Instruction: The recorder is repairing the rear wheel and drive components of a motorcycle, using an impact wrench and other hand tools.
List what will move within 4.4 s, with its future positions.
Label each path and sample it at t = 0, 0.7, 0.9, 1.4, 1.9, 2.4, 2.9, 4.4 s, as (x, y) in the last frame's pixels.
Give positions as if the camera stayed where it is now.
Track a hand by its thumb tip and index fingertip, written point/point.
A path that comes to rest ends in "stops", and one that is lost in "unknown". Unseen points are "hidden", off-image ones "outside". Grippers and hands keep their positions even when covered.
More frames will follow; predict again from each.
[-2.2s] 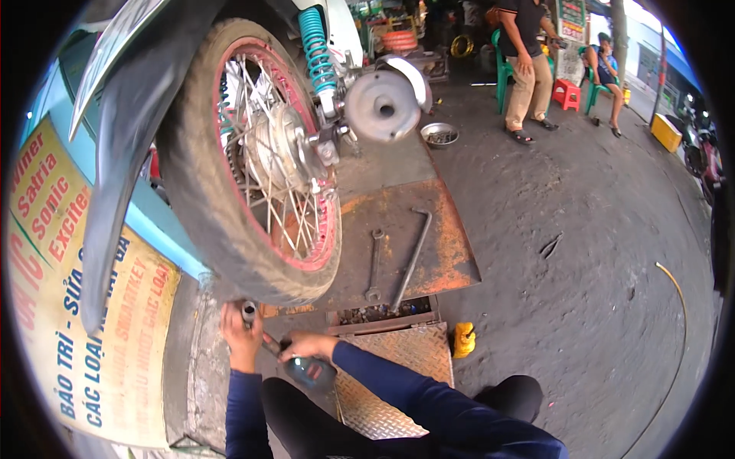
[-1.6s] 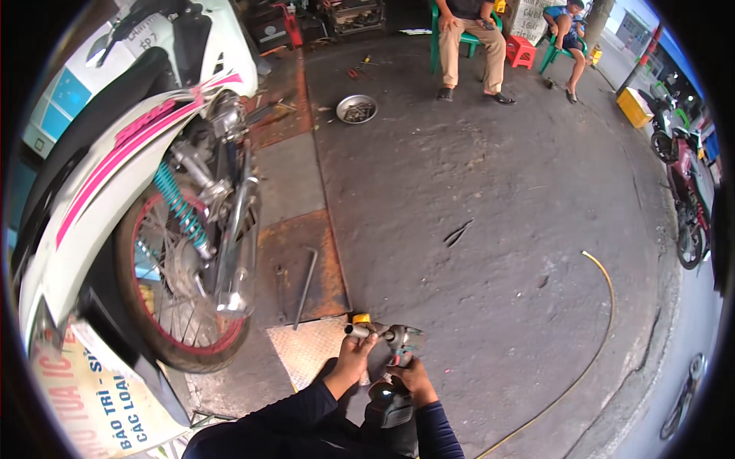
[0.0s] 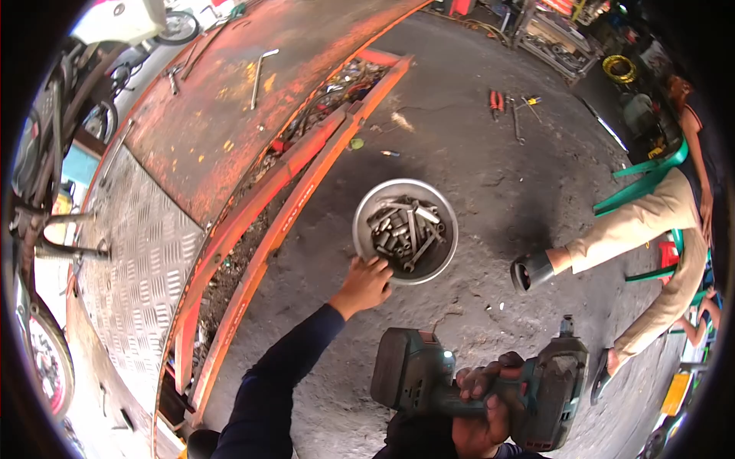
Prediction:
teal cordless impact wrench: (488, 392) (488, 383) (490, 388) (489, 399) (486, 403) (442, 400) (406, 443) outside
chrome socket: hidden hidden hidden hidden hidden (395, 242) (384, 391) hidden
round metal bowl of sockets: (405, 232) (370, 264) stops
left hand: (388, 284)/(390, 269) (407, 272)/(406, 263) (408, 271)/(408, 262) (408, 266)/(398, 258) (407, 255)/(385, 244) (405, 251)/(392, 229) (434, 432)/(429, 400) (587, 456)/(584, 422)
right hand: (496, 398)/(503, 355) (505, 390)/(515, 349) (509, 387)/(518, 350) (513, 399)/(521, 362) (516, 398)/(520, 368) (494, 411)/(489, 391) (439, 454)/(426, 429) outside/(456, 455)

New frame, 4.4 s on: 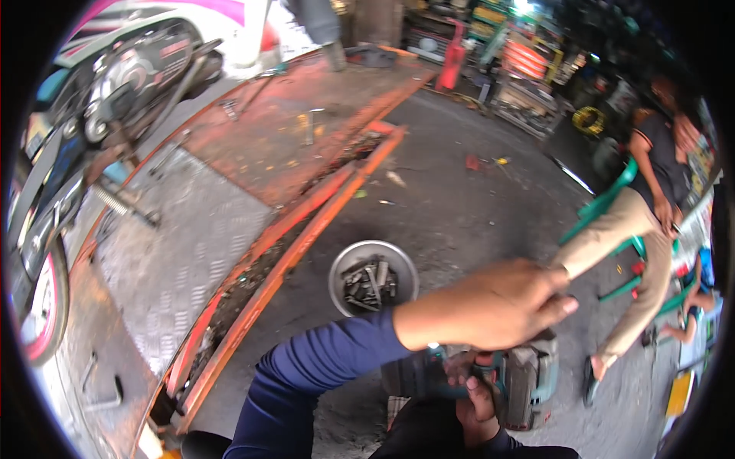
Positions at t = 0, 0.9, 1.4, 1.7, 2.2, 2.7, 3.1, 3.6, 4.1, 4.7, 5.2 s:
teal cordless impact wrench: (482, 376) (522, 375) (519, 378) (515, 375) (509, 394) (472, 363) (419, 355) outside (67, 388) (49, 321) (51, 326)
chrome socket: hidden (568, 312) (562, 310) (556, 308) (584, 325) (527, 283) (438, 317) (130, 406) hidden (30, 306) hidden
chrome combination wrench: hidden hidden hidden hidden (364, 275) (349, 281) (236, 360) (45, 349) (37, 319) (36, 304) (35, 306)
left hand: (559, 301)/(546, 291) (370, 291)/(366, 284) (370, 284)/(359, 277) (378, 289)/(365, 282) (372, 280)/(367, 280) (346, 273)/(346, 278) (238, 365)/(237, 353) (42, 333)/(39, 319) (42, 301)/(43, 299) (40, 287)/(43, 275) (40, 292)/(42, 280)
right hand: (468, 383)/(465, 368) (507, 383)/(521, 365) (504, 379)/(508, 365) (498, 382)/(500, 363) (519, 398)/(530, 365) (484, 360)/(488, 327) (411, 383)/(407, 361) outside/(191, 452) (79, 406)/(56, 377) (60, 343)/(51, 321) (57, 339)/(45, 315)

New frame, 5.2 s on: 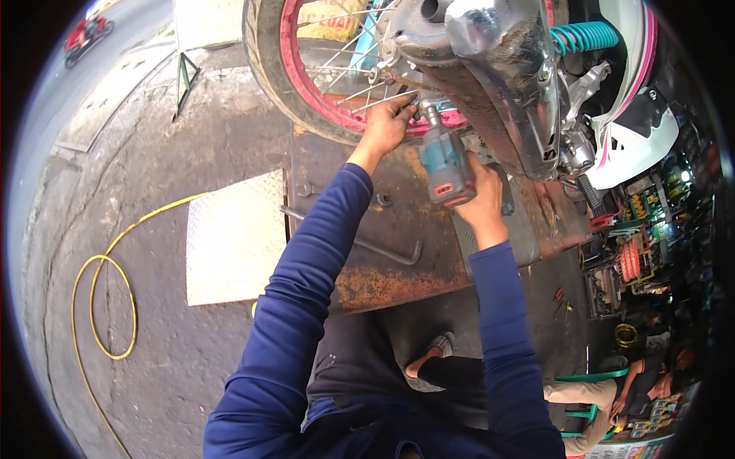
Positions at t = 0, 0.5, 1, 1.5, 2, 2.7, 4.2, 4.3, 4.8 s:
teal cordless impact wrench: (448, 166) (455, 163) (450, 172) (458, 238) (468, 243) stops
chrome socket: (432, 114) (432, 115) (430, 118) (425, 210) (425, 211) (425, 211) hidden hidden (460, 236)
steel combination wrench: (312, 192) (312, 192) (312, 192) (312, 192) (312, 192) (312, 192) (361, 217) (361, 216) (330, 243)
chrome combination wrench: (408, 107) (408, 105) (395, 173) (383, 233) (383, 233) (383, 233) hidden hidden hidden
L-shaped steel socket wrench: (367, 246) (367, 246) (367, 246) (367, 246) (367, 246) (367, 246) (367, 246) (367, 246) (343, 243)
motorcycle rear wheel with pink rim: (362, 52) (362, 52) (362, 52) (362, 52) (394, 16) (388, 20) (571, 93) stops
left hand: (416, 107)/(415, 100) (415, 108)/(417, 101) (404, 120)/(401, 118) (385, 173)/(382, 175) (257, 92)/(256, 96) (197, 108)/(190, 103) (363, 226)/(368, 207) (362, 222)/(369, 210) (333, 255)/(338, 241)
right hand: (447, 182)/(463, 161) (450, 182)/(467, 151) (449, 194)/(462, 157) (464, 245)/(454, 226) (577, 220)/(588, 210) (589, 206)/(596, 195) (419, 203)/(416, 200) (429, 190)/(430, 186) (456, 238)/(461, 232)

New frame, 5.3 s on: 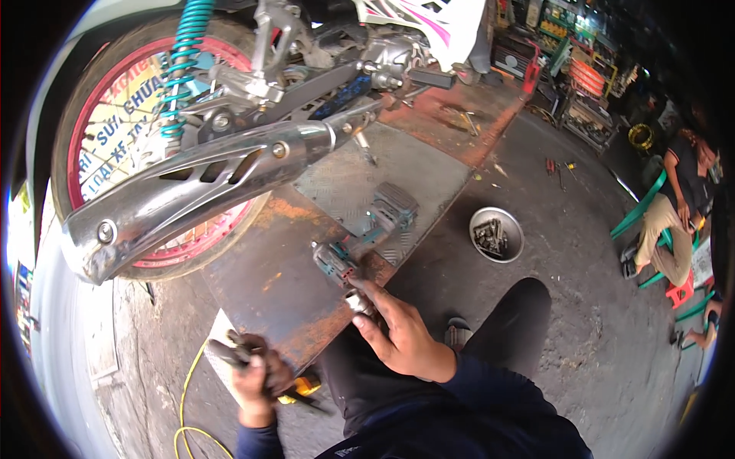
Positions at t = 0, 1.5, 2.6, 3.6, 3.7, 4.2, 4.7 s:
steel combination wrench: (238, 343) (519, 207) hidden hidden hidden hidden hidden
L-shaped steel socket wrench: (258, 367) (527, 219) (560, 246) (563, 254) (569, 257) (553, 257) (559, 251)
orange-handled pliers: hidden hidden (369, 147) (281, 167) (284, 173) (297, 187) (461, 251)
left hand: (261, 358)/(260, 342) (492, 200)/(511, 199) (494, 235)/(489, 232) (280, 171)/(271, 166) (278, 163)/(270, 159) (287, 203)/(282, 192) (482, 252)/(475, 252)
right hand: (365, 316)/(367, 280) (532, 233)/(530, 236) (561, 233)/(556, 228) (561, 234)/(560, 237) (563, 238)/(567, 243) (555, 235)/(552, 235) (562, 232)/(559, 230)

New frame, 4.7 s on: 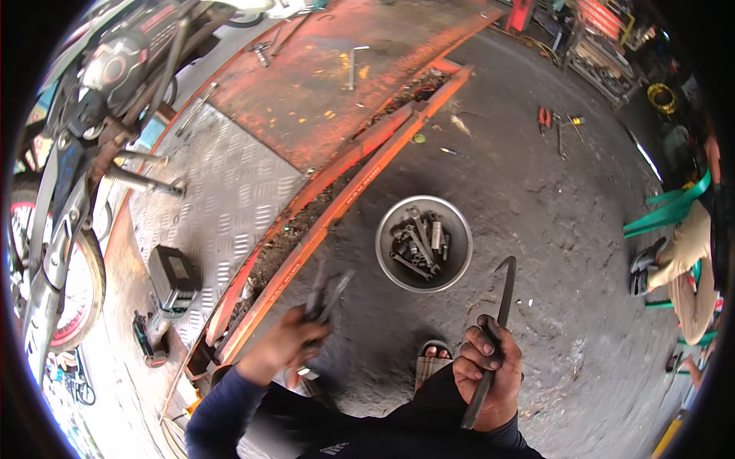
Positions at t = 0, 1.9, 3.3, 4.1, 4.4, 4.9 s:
L-shaped steel socket wrench: (494, 339) (581, 155) stops
orange-handled pliers: (324, 301) (550, 141) stops
bunch of T-handle wrench and metal tools: (273, 46) (273, 46) (270, 60) (280, 51) (282, 48) (291, 38)
left hand: (325, 329)/(320, 323) (316, 326)/(316, 309) (261, 52)/(260, 48) (262, 42)/(257, 41) (271, 39)/(264, 40) (293, 42)/(283, 45)
right hand: (500, 323)/(491, 321) (489, 262)/(489, 256) (384, 52)/(394, 66) stops

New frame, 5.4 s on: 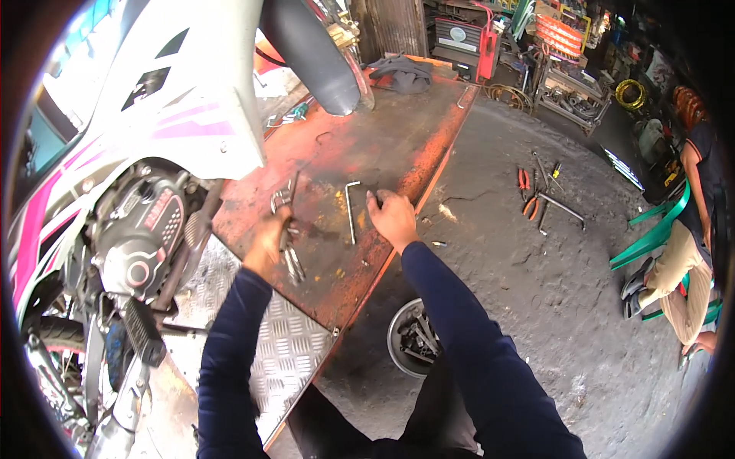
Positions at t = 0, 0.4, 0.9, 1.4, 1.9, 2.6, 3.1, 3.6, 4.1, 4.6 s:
bunch of T-handle wrench and metal tools: (285, 227) (317, 391) (382, 374) (485, 309) (537, 198) (537, 198) (537, 198) (537, 198) (537, 198) hidden
silver hex key: (350, 211) (347, 201) (484, 330) (564, 345) (555, 341) hidden hidden hidden hidden hidden
left hand: (290, 207)/(292, 214) (324, 411)/(317, 406) (403, 399)/(393, 400) (517, 314)/(506, 317) (474, 333)/(469, 331) (361, 444)/(358, 437) (273, 454)/(270, 450) (320, 334)/(310, 333) (496, 86)/(490, 93) (432, 64)/(427, 69)
right hand: (372, 194)/(381, 205) (352, 222)/(357, 224) (490, 317)/(486, 319) (545, 356)/(542, 357) (535, 351)/(533, 349) (518, 400)/(508, 402) outside (680, 284)/(672, 289) (639, 129)/(635, 136) (597, 96)/(598, 103)

